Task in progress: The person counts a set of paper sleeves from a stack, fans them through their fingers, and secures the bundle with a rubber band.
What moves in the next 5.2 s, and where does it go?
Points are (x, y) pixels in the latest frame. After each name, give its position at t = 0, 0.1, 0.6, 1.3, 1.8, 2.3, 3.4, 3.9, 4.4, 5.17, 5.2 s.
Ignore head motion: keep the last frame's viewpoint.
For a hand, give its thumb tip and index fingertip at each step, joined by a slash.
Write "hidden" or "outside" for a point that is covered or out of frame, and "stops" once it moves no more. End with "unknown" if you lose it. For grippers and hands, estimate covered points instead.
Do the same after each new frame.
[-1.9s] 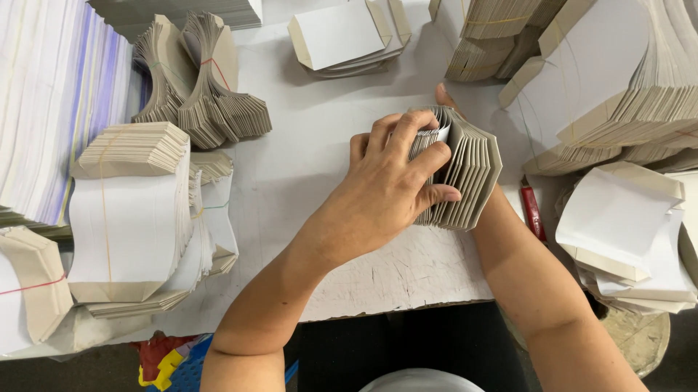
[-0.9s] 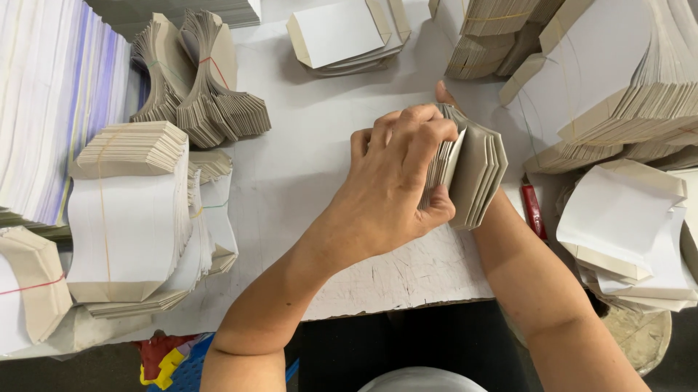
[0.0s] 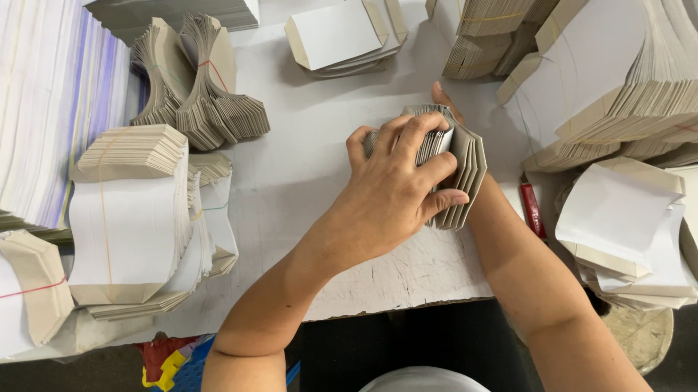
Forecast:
stack of white and tan paper sleeves: (443, 163) (444, 163) (443, 162) (344, 190) (343, 187) (342, 193) (379, 234) (385, 240) (400, 252) (389, 224) (390, 229)
single white and tan paper sleeve: (336, 35) (336, 35) (336, 35) (336, 35) (330, 21) (321, 26) (393, 328) (409, 325) hidden hidden hidden
left hand: (468, 204)/(448, 177) (467, 204)/(450, 176) (476, 216)/(445, 173) (332, 220)/(278, 189) (341, 222)/(286, 197) (338, 226)/(283, 195) (373, 276)/(317, 212) (383, 299)/(325, 212) (381, 280)/(326, 223) (378, 260)/(321, 195) (377, 258)/(323, 194)
right hand: (445, 85)/(414, 120) (445, 84)/(414, 120) (443, 85)/(409, 122) (364, 109)/(355, 125) (300, 52)/(321, 26) (353, 51)/(351, 24) (366, 285)/(372, 264) (366, 291)/(378, 276) (434, 260)/(476, 231) (410, 262)/(435, 174) (410, 261)/(435, 174)

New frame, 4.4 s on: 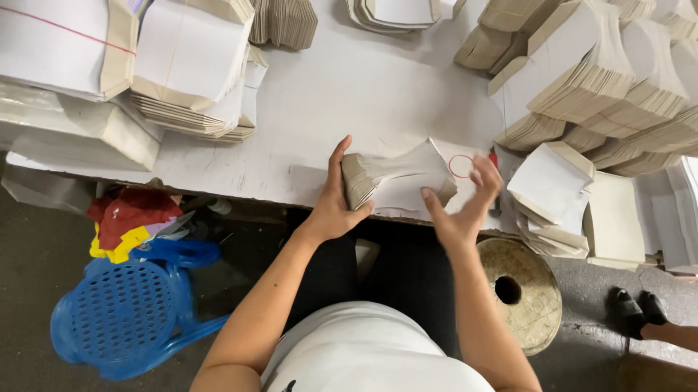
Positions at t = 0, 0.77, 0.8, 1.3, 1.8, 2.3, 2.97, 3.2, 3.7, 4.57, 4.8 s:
stack of white and tan paper sleeves: (397, 177) (393, 156) (393, 160) (393, 166) (393, 170) (392, 169) (390, 167) (392, 170) (397, 175) (404, 172) (401, 165)
red rubber band: (461, 166) (461, 166) (461, 166) (461, 166) (464, 155) (478, 140) (435, 161) (421, 167) (394, 180) (407, 156) (404, 147)
left hand: (373, 203)/(347, 136) (376, 182)/(349, 114) (376, 181)/(351, 115) (376, 186)/(361, 142) (375, 188)/(356, 146) (378, 196)/(347, 123) (378, 194)/(333, 124) (378, 198)/(342, 126) (383, 194)/(372, 148) (392, 202)/(370, 130) (390, 176)/(364, 123)
right hand: (422, 189)/(463, 161) (397, 199)/(436, 130) (398, 198)/(436, 131) (409, 205)/(431, 137) (460, 167)/(465, 157) (491, 131)/(488, 127) (348, 196)/(334, 150) (352, 194)/(344, 144) (418, 219)/(428, 157) (421, 211)/(453, 154) (420, 199)/(449, 147)

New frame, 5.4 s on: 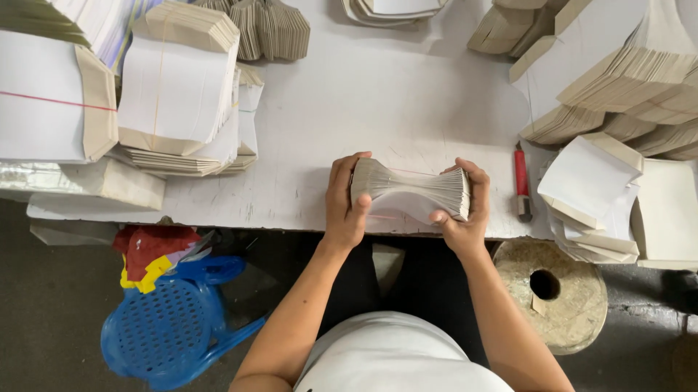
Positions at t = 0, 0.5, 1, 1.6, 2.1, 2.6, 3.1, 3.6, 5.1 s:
stack of white and tan paper sleeves: (410, 192) (408, 200) (465, 128) (506, 87) (504, 97) stops
red rubber band: (406, 216) (393, 219) hidden hidden (506, 133) stops
left hand: (368, 200)/(368, 155) (353, 195)/(371, 156) (333, 178)/(355, 137) (368, 175)/(375, 147) (373, 179)/(377, 162) (373, 177)/(378, 165) (377, 179)/(382, 170) (380, 181)/(384, 170) (336, 187)/(321, 166)
right hand: (427, 221)/(457, 164) (429, 235)/(461, 184) (474, 170)/(518, 144) (477, 127)/(548, 104) (443, 164)/(461, 147) (436, 173)/(445, 171) (530, 366)/(521, 361) outside/(512, 390) (421, 208)/(434, 190)

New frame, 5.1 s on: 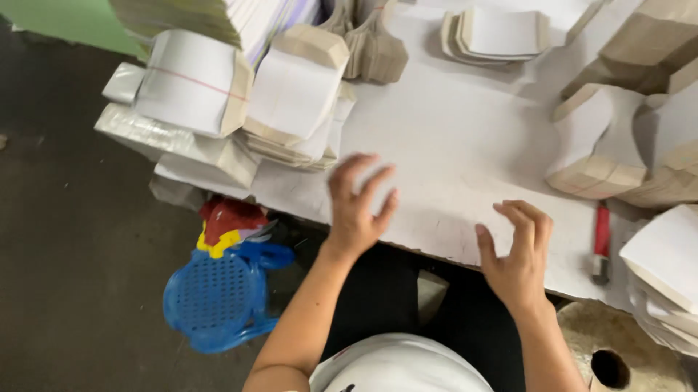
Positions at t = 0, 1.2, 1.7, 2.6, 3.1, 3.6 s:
stack of white and tan paper sleeves: (296, 87) (299, 93) (291, 80) (451, 226) (436, 229) (453, 217)
left hand: (398, 191)/(389, 170) (345, 115)/(309, 50) (325, 94)/(292, 29) (429, 259)/(453, 252) (434, 271)/(436, 253) (437, 256)/(438, 245)
right hand: (477, 227)/(492, 211) (472, 243)/(475, 233) (470, 243)/(474, 235) (537, 231)/(533, 228) (456, 239)/(465, 240) (532, 221)/(521, 233)

